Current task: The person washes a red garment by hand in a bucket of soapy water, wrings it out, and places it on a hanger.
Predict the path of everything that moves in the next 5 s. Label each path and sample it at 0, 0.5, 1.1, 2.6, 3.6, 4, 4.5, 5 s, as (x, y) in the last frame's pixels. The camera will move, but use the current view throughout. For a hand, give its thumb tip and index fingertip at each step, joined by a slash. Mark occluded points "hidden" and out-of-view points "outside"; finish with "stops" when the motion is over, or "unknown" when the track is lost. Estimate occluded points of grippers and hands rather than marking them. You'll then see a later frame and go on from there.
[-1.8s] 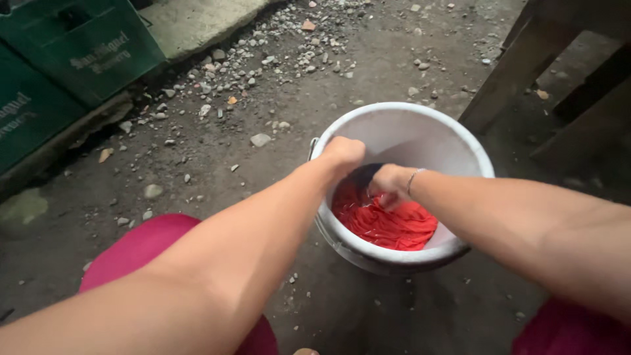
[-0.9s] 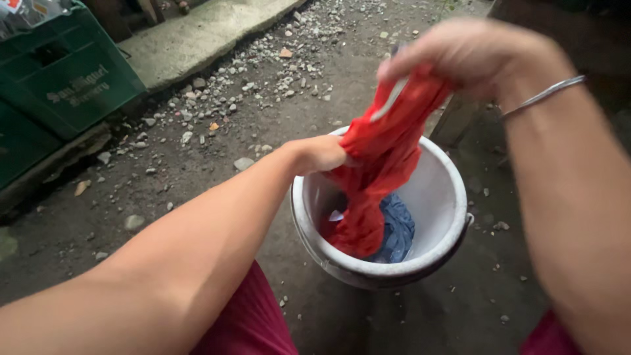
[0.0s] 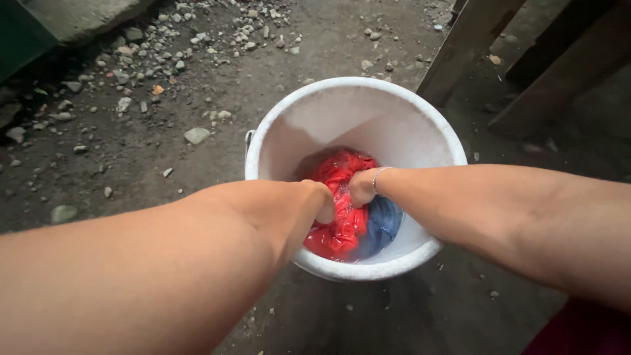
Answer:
red shirt: (341, 205) (330, 210) (337, 212) (375, 72) (327, 96) (362, 96) (349, 126) (357, 113)
left hand: (325, 217)/(329, 211) (330, 178)/(328, 179) (325, 220)/(323, 215) (323, 130)/(326, 125) (223, 56)/(255, 51) (302, 105)/(332, 82) (297, 82)/(309, 71) (301, 84)/(337, 77)
right hand: (357, 208)/(364, 201) (346, 169)/(351, 160) (349, 213)/(350, 192) outside (385, 74)/(377, 55) (404, 66)/(383, 53) (419, 93)/(356, 119) (401, 35)/(388, 42)

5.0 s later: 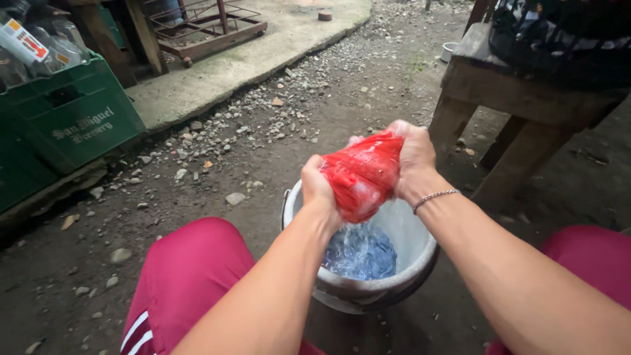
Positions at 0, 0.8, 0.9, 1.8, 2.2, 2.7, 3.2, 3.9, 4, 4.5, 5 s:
red shirt: (362, 177) (361, 184) (362, 187) (372, 198) (371, 206) (352, 243) (331, 280) (343, 271) (342, 258) (354, 241) (343, 265)
left hand: (324, 156)/(349, 153) (328, 152)/(333, 158) (339, 154)/(343, 160) (357, 166)/(349, 175) (352, 183)/(354, 189) (344, 235)/(346, 237) (339, 251)/(337, 245) (339, 273)/(339, 262) (341, 272)/(340, 264) (347, 253)/(335, 217) (337, 274)/(337, 235)
right hand: (390, 129)/(382, 133) (388, 153)/(367, 162) (380, 159)/(355, 181) (376, 167)/(381, 183) (374, 175)/(372, 185) (353, 218)/(351, 231) (338, 280)/(345, 263) (332, 256)/(334, 262) (333, 243)/(337, 251) (352, 237)/(361, 221) (338, 267)/(338, 269)

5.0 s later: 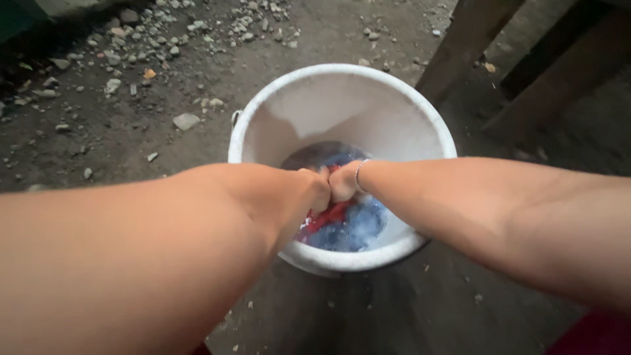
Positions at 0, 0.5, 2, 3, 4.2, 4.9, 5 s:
red shirt: (327, 209) (325, 209) (348, 137) (364, 117) (366, 78) (394, 47) (410, 71)
left hand: (321, 218)/(321, 176) (326, 206)/(319, 203) (327, 130)/(334, 119) (320, 103)/(296, 80) (325, 5)/outside (341, 122)/(330, 101) (339, 157)/(336, 129)
right hand: (322, 212)/(322, 213) (337, 201)/(344, 185) (382, 46)/(376, 33) (401, 3)/outside outside outside outside

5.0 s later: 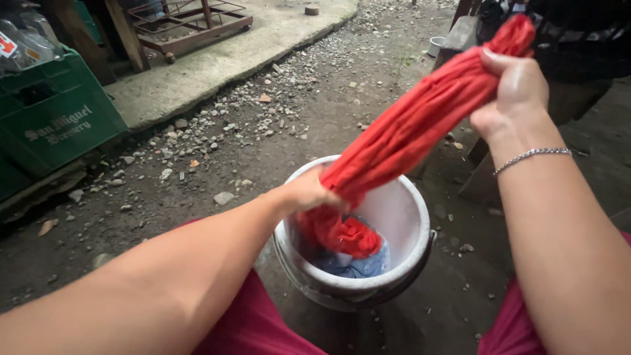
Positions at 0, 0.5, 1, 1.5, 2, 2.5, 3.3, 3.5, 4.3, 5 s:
red shirt: (394, 143) (340, 187) (329, 169) (330, 166) (350, 174) (328, 184) (340, 168) (335, 167) (343, 173) (337, 179)
left hand: (343, 208)/(340, 186) (314, 164)/(317, 158) (348, 128)/(339, 130) (275, 148)/(286, 140) (313, 173)/(330, 159) (293, 163)/(309, 148) (296, 131)/(304, 138) (324, 120)/(329, 126) (310, 151)/(318, 153) (314, 161)/(339, 170)
right hand: (484, 49)/(482, 43) (412, 159)/(402, 156) (302, 231)/(315, 184) (376, 156)/(362, 153) (386, 157)/(368, 150) (376, 159)/(341, 179) (387, 139)/(370, 144) (362, 153)/(332, 172) (359, 138)/(366, 151) (340, 142)/(348, 148)

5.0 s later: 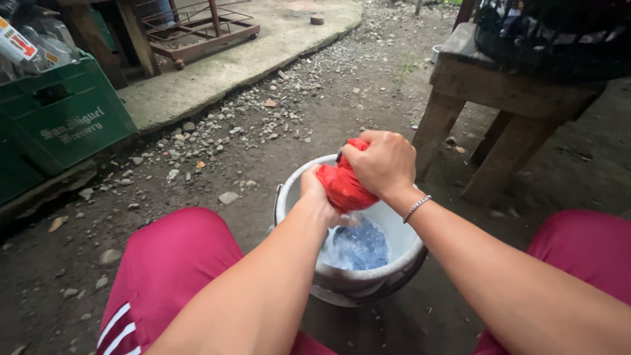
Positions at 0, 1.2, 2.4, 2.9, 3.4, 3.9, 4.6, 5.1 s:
red shirt: (345, 183) (353, 186) (372, 204) (358, 205) (347, 192) (353, 182) (344, 161) (352, 94)
left hand: (320, 166)/(346, 174) (331, 158)/(341, 169) (381, 175)/(372, 164) (329, 183)/(329, 188) (305, 164)/(297, 167) (340, 164)/(359, 161) (312, 129)/(323, 134) (309, 49)/(319, 53)
right hand: (347, 147)/(355, 152) (360, 157)/(366, 163) (363, 180)/(343, 195) (368, 176)/(374, 189) (369, 167)/(348, 177) (365, 153)/(368, 159) (374, 130)/(363, 138) (379, 50)/(369, 66)

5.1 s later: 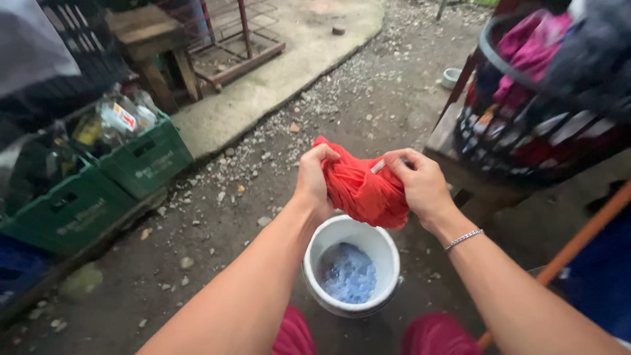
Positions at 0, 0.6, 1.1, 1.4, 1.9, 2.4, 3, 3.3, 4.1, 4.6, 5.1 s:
red shirt: (363, 187) (419, 131) (464, 127) (537, 73) outside outside outside outside hidden hidden hidden
left hand: (334, 154)/(342, 157) (374, 141)/(387, 133) (448, 32)/(459, 27) outside outside outside outside unknown
right hand: (389, 158)/(382, 162) (462, 28)/(439, 50) outside outside outside unknown

